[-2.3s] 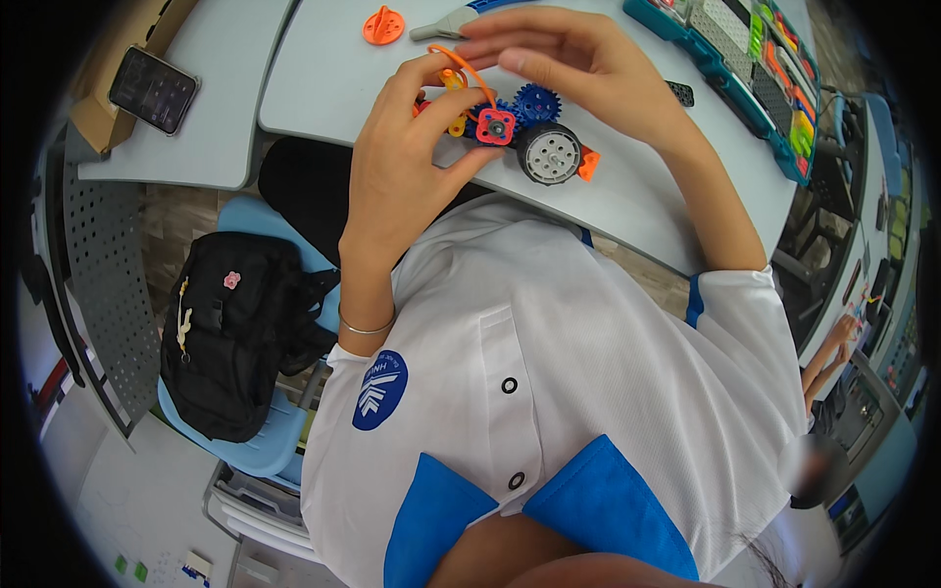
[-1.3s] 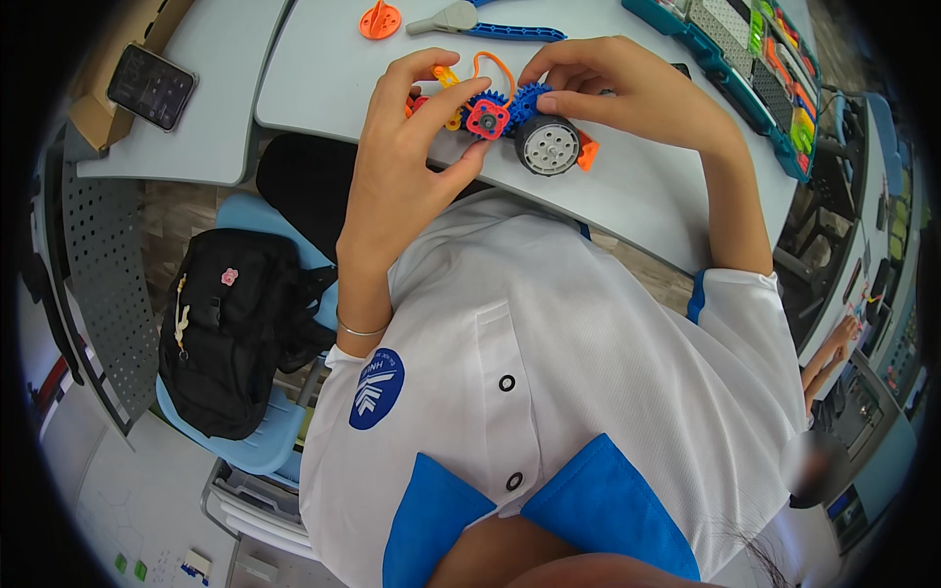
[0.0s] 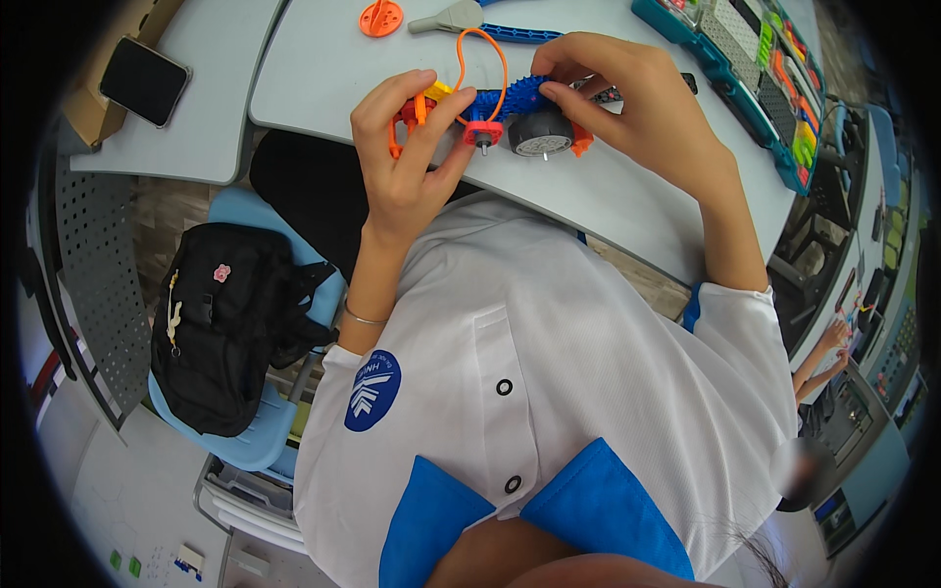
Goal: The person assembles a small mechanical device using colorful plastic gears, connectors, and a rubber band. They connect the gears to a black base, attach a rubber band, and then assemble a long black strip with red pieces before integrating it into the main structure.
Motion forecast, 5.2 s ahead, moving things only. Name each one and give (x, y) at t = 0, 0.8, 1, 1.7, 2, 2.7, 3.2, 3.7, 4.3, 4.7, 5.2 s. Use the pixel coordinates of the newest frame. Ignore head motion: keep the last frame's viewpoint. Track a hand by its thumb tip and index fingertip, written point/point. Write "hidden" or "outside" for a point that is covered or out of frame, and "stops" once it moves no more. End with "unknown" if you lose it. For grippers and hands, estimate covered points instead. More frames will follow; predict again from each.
colorful gear and wheel assembly: (494, 115) (495, 112) (496, 111) (502, 108) (488, 104) (503, 101) (501, 90) (496, 75) (484, 78) (485, 80) (487, 85)
long black perforated strip: (625, 91) (625, 91) (625, 91) (625, 91) (625, 91) (625, 91) (662, 80) (498, 117) (484, 107) (487, 110) (494, 117)
left hand: (461, 133)/(472, 98) (464, 134)/(484, 92) (465, 133)/(485, 87) (464, 128)/(479, 93) (477, 125)/(432, 113) (454, 127)/(412, 39) (441, 117)/(423, 33) (454, 121)/(434, 49) (452, 130)/(433, 55) (448, 126)/(433, 99) (451, 128)/(435, 108)
right hand: (554, 91)/(544, 69) (564, 98)/(549, 70) (558, 95)/(543, 69) (502, 63)/(473, 44) (496, 114)/(486, 94) (653, 114)/(645, 64) (661, 86)/(667, 56) (535, 133)/(525, 79) (511, 129)/(499, 80) (518, 131)/(505, 83) (522, 135)/(509, 87)

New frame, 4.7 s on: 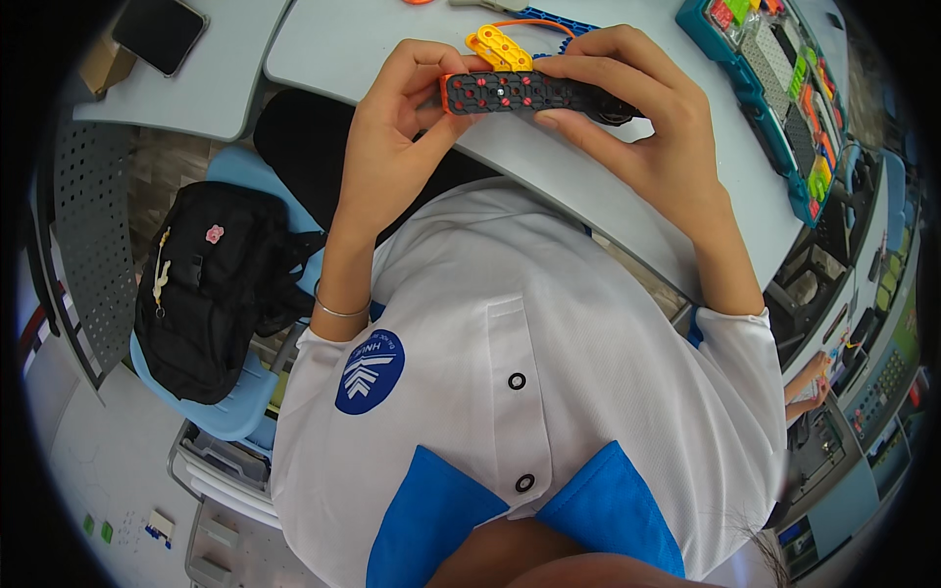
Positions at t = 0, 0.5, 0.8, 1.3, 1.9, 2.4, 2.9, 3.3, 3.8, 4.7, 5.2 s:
colorful gear and wheel assembly: (523, 63) (525, 69) (525, 69) (528, 80) (549, 79) (540, 73) (538, 76) (540, 76) (533, 55) (536, 65) (536, 67)
long black perforated strip: (538, 93) (545, 100) (544, 100) (549, 110) (565, 109) (550, 98) (547, 101) (550, 99) (555, 79) (558, 90) (556, 96)
left hand: (478, 105)/(466, 75) (481, 108)/(467, 84) (477, 115)/(467, 83) (480, 117)/(483, 78) (474, 114)/(459, 53) (468, 102)/(457, 49) (469, 108)/(462, 45) (466, 106)/(458, 45) (440, 96)/(434, 51) stops
right hand: (552, 121)/(547, 70) (555, 126)/(550, 74) (554, 128)/(546, 74) (558, 133)/(550, 76) (588, 140)/(582, 64) (577, 115)/(561, 61) (584, 119)/(556, 62) (578, 124)/(564, 63) (614, 128)/(604, 34) (619, 124)/(615, 43) (618, 131)/(607, 48)

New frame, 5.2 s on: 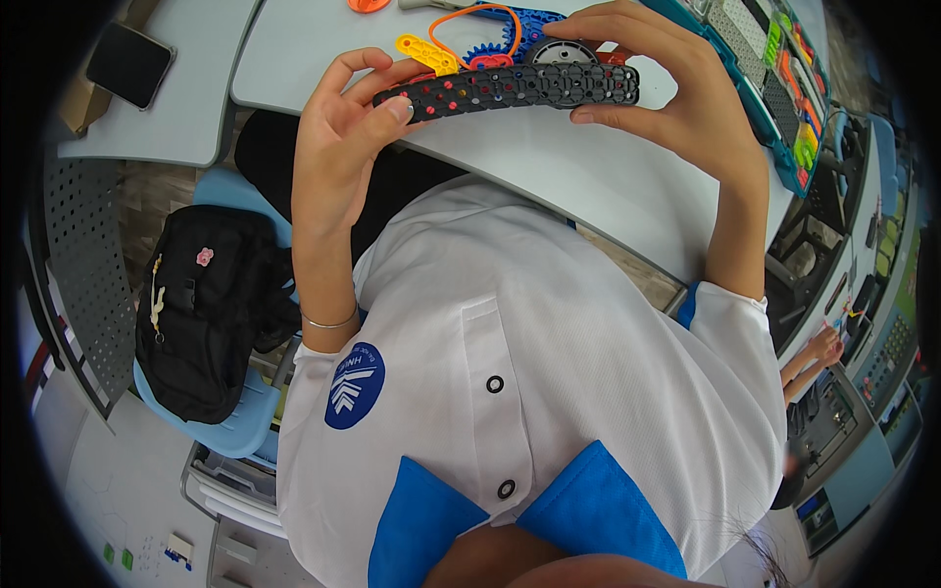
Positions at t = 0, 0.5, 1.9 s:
long black perforated strip: (507, 87) (506, 80) (484, 94)
right hand: (580, 115)/(560, 32) (587, 117)/(566, 30) (574, 84)/(550, 13)

